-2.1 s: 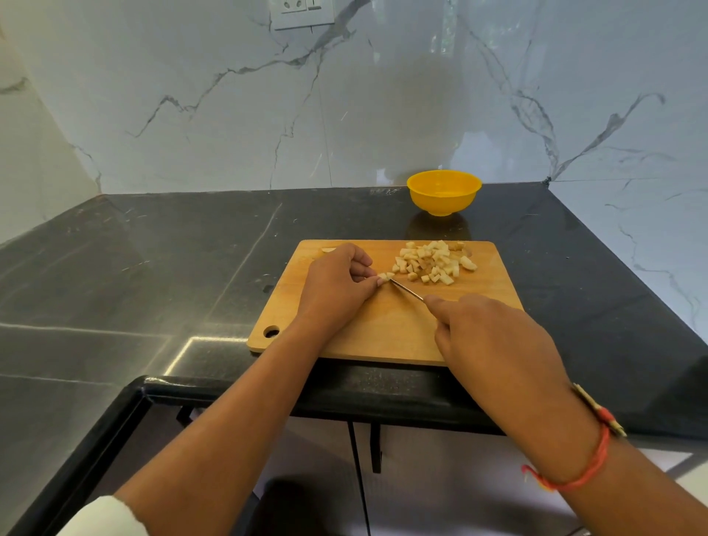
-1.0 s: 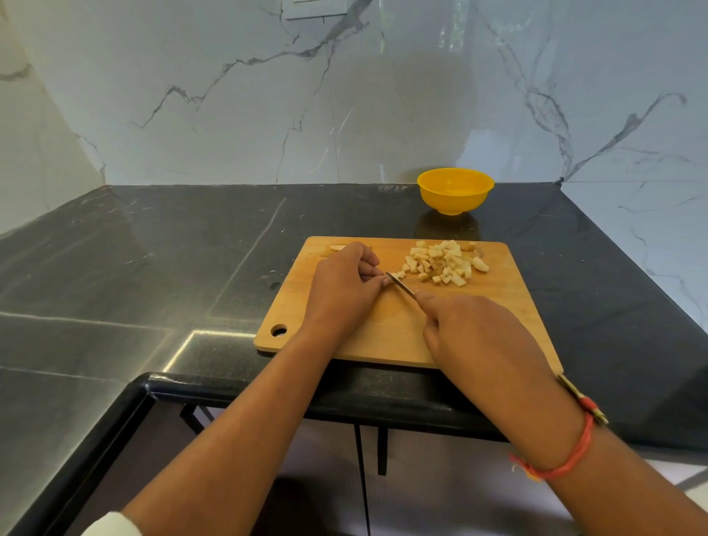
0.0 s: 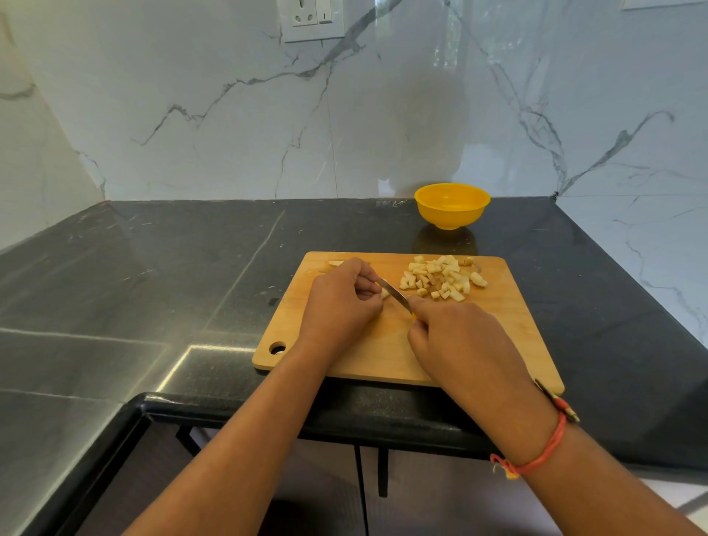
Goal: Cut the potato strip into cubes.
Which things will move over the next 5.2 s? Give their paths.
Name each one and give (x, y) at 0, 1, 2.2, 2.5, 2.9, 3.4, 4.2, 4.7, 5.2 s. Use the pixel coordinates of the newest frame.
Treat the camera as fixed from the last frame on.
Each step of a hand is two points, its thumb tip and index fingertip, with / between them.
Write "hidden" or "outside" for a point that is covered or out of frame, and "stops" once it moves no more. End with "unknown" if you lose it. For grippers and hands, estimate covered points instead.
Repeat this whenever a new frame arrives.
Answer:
small knife with yellow handle: (406, 304) (418, 302) (401, 309) (394, 309) (418, 319) (465, 306) (410, 291) stops
pale potato strip: (335, 263) (335, 263) (335, 263) (335, 263) (335, 263) (335, 263) (347, 264) (349, 262) (377, 290)
left hand: (380, 295)/(380, 281) (382, 293)/(375, 279) (375, 294)/(370, 279) (373, 295)/(367, 280) (377, 291)/(371, 278) (426, 295)/(403, 269) (337, 257)/(339, 252) (344, 258)/(341, 262) (377, 292)/(377, 288)
right hand: (409, 304)/(396, 281) (428, 300)/(409, 275) (411, 309)/(394, 278) (401, 314)/(385, 290) (440, 324)/(416, 288) (475, 311)/(458, 275) (416, 294)/(408, 264) (415, 296)/(412, 267) (419, 294)/(415, 262)

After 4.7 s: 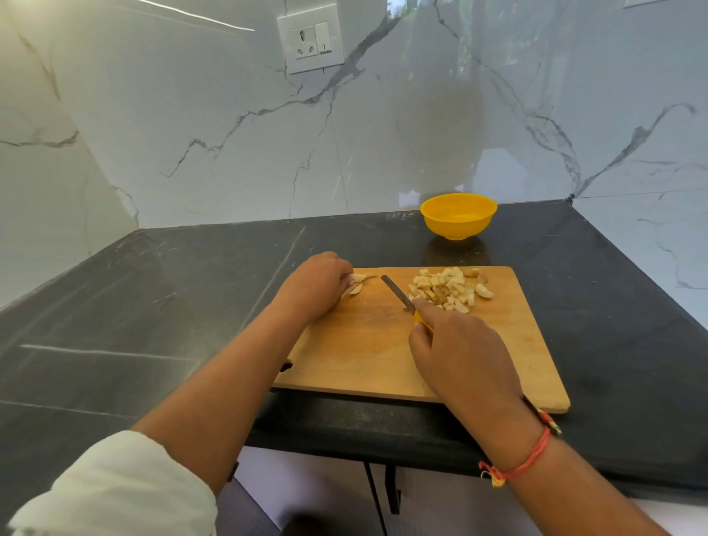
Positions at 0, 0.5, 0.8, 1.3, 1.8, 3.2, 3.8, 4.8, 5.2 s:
small knife with yellow handle: (410, 306) (413, 307) (410, 324) (401, 319) (414, 333) (413, 330) (392, 322) (393, 329) (385, 324)
pale potato strip: (356, 277) (382, 305) (386, 310) (384, 311) (385, 310) (381, 310) (378, 312) stops
left hand: (350, 274)/(348, 278) (380, 307)/(380, 304) (381, 307)/(381, 304) (381, 307)/(383, 306) (382, 307)/(381, 307) (377, 307)/(377, 307) (375, 307)/(378, 305) (368, 313)/(366, 289) (370, 314)/(363, 284)
right hand: (413, 311)/(411, 282) (417, 309)/(413, 278) (415, 327)/(406, 295) (406, 322)/(394, 309) (431, 341)/(411, 312) (429, 337)/(410, 305) (398, 323)/(385, 297) (399, 333)/(385, 303) (398, 329)/(381, 304)

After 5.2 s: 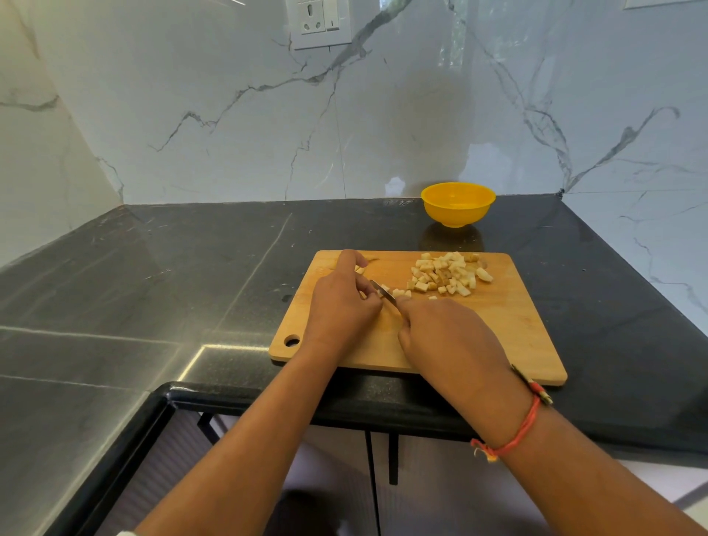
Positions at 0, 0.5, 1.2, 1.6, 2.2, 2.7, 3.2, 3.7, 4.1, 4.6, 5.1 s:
small knife with yellow handle: (393, 302) (417, 317) (456, 289) (410, 291) (411, 289) (413, 288) (415, 296) (401, 304) (410, 314) (397, 304) (395, 308)
pale potato strip: hidden hidden hidden (331, 264) (355, 261) (363, 239) (380, 293) (378, 293) (378, 292) (374, 295) (371, 293)
left hand: (376, 293)/(370, 264) (376, 289)/(369, 264) (424, 286)/(407, 265) (340, 269)/(333, 250) (358, 257)/(357, 256) (353, 236)/(359, 239) (375, 284)/(376, 281) (374, 287)/(375, 283) (377, 285)/(376, 283) (370, 287)/(369, 283) (371, 286)/(370, 287)
right hand: (406, 307)/(388, 282) (440, 325)/(417, 289) (463, 296)/(451, 262) (418, 296)/(407, 268) (416, 294)/(412, 266) (415, 292)/(415, 265) (420, 302)/(413, 274) (409, 307)/(395, 285) (427, 319)/(405, 296) (404, 306)/(389, 278) (403, 314)/(386, 293)

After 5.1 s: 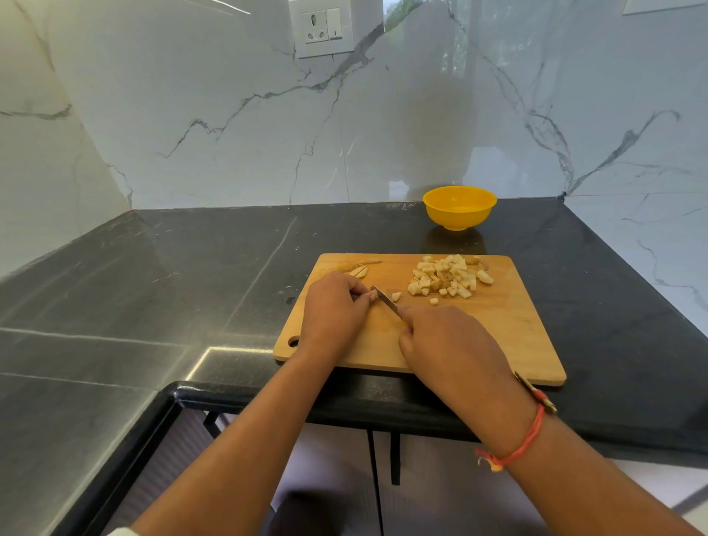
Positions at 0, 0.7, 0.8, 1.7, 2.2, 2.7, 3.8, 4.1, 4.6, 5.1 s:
small knife with yellow handle: (396, 309) (393, 306) (390, 306) (415, 307) (450, 298) (426, 290) (414, 288) (414, 288) (415, 310) (400, 307)
pale potato strip: hidden hidden hidden hidden hidden (358, 270) (358, 254) (390, 297) (386, 298) (381, 297)
left hand: (373, 288)/(372, 290) (367, 289)/(367, 286) (367, 289)/(367, 287) (376, 292)/(373, 285) (407, 291)/(398, 282) (372, 271)/(362, 256) (354, 256)/(358, 255) (390, 292)/(390, 290) (381, 293)/(382, 289) (381, 293)/(382, 290)
right hand: (404, 315)/(388, 295) (399, 311)/(385, 283) (395, 309)/(382, 286) (431, 313)/(411, 281) (461, 303)/(446, 275) (430, 293)/(420, 268) (418, 289)/(414, 267) (418, 295)/(415, 266) (422, 315)/(411, 281) (411, 313)/(394, 286)

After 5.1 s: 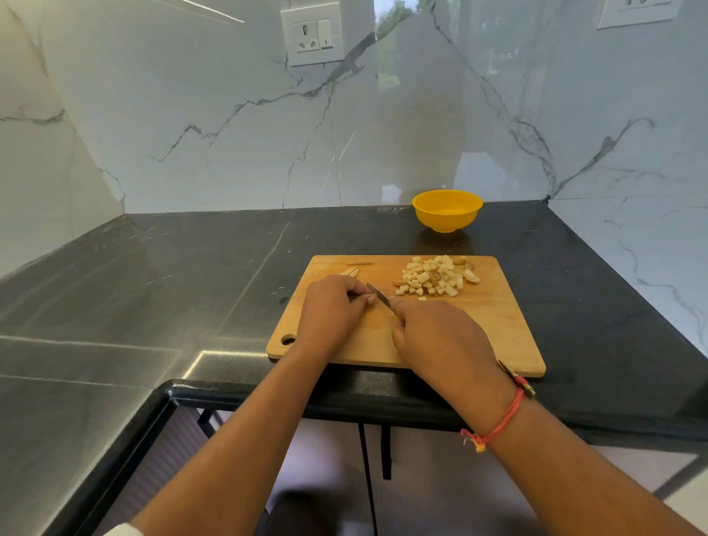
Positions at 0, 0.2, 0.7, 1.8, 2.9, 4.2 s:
small knife with yellow handle: (389, 305) (402, 316) (390, 308) (382, 308) (412, 310) (391, 287)
left hand: (371, 292)/(372, 289) (372, 293)/(371, 290) (367, 296)/(366, 292) (360, 294)/(361, 294) (374, 301)/(365, 291) (358, 257)/(359, 256)
right hand: (399, 310)/(383, 285) (420, 324)/(399, 291) (401, 315)/(384, 286) (391, 312)/(374, 279) (426, 315)/(406, 279) (392, 293)/(392, 263)

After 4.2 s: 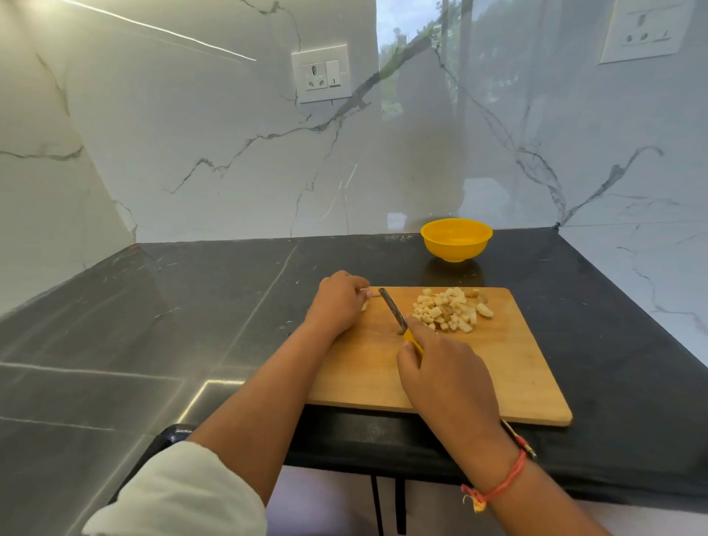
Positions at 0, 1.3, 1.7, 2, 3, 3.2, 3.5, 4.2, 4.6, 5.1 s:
small knife with yellow handle: (403, 325) (402, 328) (400, 351) (391, 346) (387, 347) (381, 346) (387, 352) (412, 324) (418, 323) (408, 328)
thin potato strip with brown skin: (372, 295) (382, 330) (376, 334) (374, 334) (368, 338) (366, 337) (367, 338) hidden hidden hidden
left hand: (367, 289)/(368, 288) (373, 325)/(377, 324) (371, 327)/(373, 325) (370, 327)/(373, 328) (362, 332)/(355, 316) (363, 332)/(354, 316) (364, 332)/(353, 317) (383, 333)/(368, 314) (377, 313)/(368, 298) (354, 303)/(352, 301)
right hand: (404, 332)/(404, 300) (403, 333)/(401, 303) (403, 355)/(395, 321) (399, 353)/(387, 322) (393, 355)/(381, 324) (384, 351)/(374, 330) (397, 361)/(380, 338) (415, 330)/(408, 296) (417, 332)/(414, 299) (411, 336)/(407, 303)

